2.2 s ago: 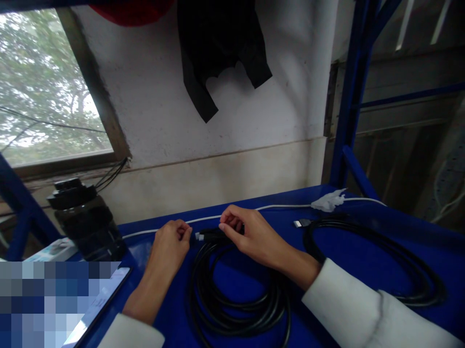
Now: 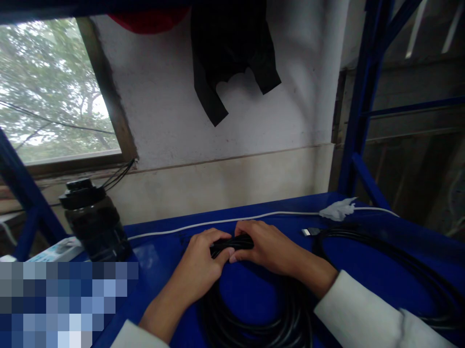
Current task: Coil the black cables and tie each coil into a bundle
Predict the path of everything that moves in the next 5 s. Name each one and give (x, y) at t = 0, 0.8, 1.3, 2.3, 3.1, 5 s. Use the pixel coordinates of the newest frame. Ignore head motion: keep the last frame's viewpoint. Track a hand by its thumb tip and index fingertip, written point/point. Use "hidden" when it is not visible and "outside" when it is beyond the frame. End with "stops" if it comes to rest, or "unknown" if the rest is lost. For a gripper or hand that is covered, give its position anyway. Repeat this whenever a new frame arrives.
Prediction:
thick coil of black cable: (254, 298) (255, 293) (253, 295) (253, 295) (254, 298) (271, 263)
left hand: (231, 248)/(237, 242) (230, 245)/(242, 236) (234, 242)/(242, 241) (227, 240)/(234, 235) (227, 241)/(234, 234) (248, 233)/(246, 220)
right hand: (232, 259)/(237, 241) (235, 250)/(234, 237) stops

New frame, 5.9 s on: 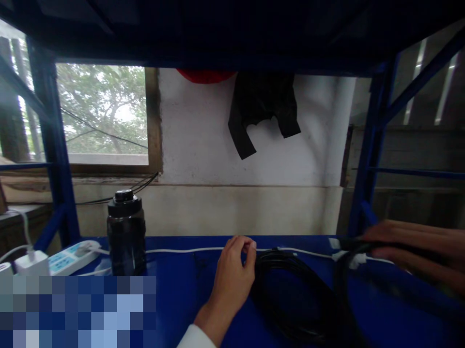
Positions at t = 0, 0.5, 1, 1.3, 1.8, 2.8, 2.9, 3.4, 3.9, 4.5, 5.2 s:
thin coil of black cable: hidden (262, 307) (269, 317) (269, 320) (270, 323) (269, 326) stops
left hand: (256, 243)/(259, 248) (241, 247)/(243, 254) (244, 260)/(248, 263) (243, 261)/(248, 262) (249, 262)/(251, 262) (245, 262)/(244, 269) (245, 262)/(245, 270) stops

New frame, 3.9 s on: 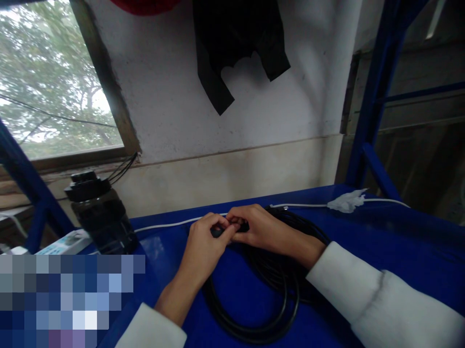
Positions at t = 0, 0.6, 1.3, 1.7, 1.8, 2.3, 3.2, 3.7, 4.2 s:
left hand: (234, 226)/(232, 232) (231, 227)/(234, 232) (230, 225)/(234, 230) (229, 224)/(233, 229) (228, 224)/(233, 229) (227, 222)/(230, 226) (235, 231)/(235, 224) (243, 229)/(238, 223) (241, 227)/(237, 222)
right hand: (227, 239)/(229, 232) (228, 239)/(227, 231) (228, 236)/(223, 227) (228, 235)/(224, 227) (228, 235)/(224, 227) (230, 227)/(224, 228) (234, 217)/(227, 219) (237, 209)/(230, 208) (232, 207)/(229, 201)

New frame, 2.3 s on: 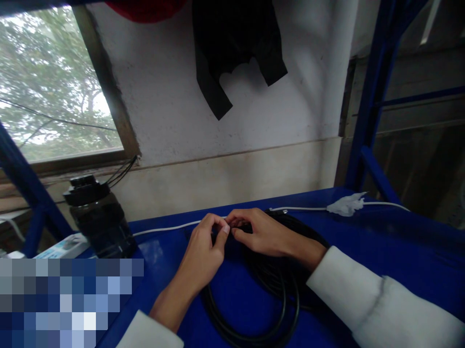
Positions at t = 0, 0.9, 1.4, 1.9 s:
left hand: (227, 226)/(229, 230) (234, 235)/(234, 228) (242, 233)/(237, 226) (240, 230)/(236, 226)
right hand: (230, 231)/(224, 232) (233, 221)/(226, 223) (236, 212)/(229, 212) (231, 210)/(229, 204)

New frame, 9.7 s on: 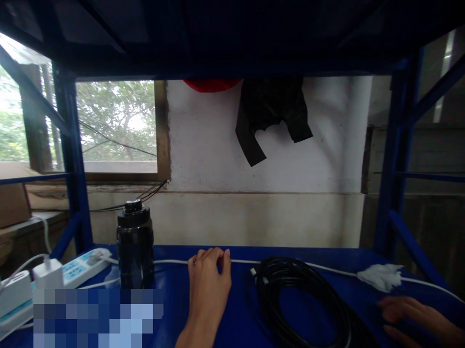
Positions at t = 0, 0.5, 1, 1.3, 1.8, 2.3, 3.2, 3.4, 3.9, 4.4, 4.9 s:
left hand: (227, 251)/(228, 267) (238, 257)/(238, 273) (255, 265)/(256, 271) (258, 274)/(257, 257) (248, 262)/(250, 264) (252, 264)/(254, 263) (234, 266)/(233, 280) (243, 263)/(240, 281) (254, 267)/(252, 287) (258, 270)/(256, 290) (260, 273)/(257, 292)

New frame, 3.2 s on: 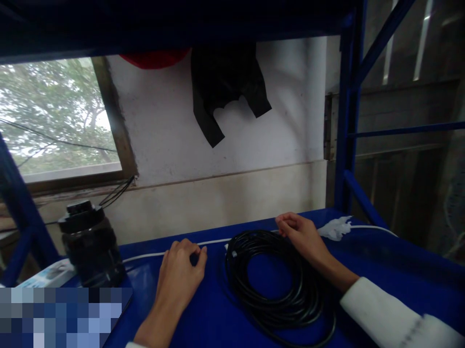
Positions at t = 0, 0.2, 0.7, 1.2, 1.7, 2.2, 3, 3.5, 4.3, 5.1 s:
left hand: (203, 247)/(202, 260) (209, 242)/(208, 259) (218, 244)/(216, 262) (221, 246)/(221, 264) (224, 248)/(223, 265) (230, 252)/(231, 260) (235, 256)/(234, 242) (236, 251)/(240, 246) (238, 251)/(242, 243) (239, 253)/(241, 242)
right hand: (276, 218)/(276, 223) (276, 218)/(275, 224) (275, 219)/(275, 224) (275, 220)/(275, 225) (273, 221)/(274, 226) (267, 222)/(268, 227) (265, 225)/(266, 233) (266, 223)/(267, 229) (268, 220)/(268, 232) (269, 221)/(269, 233)

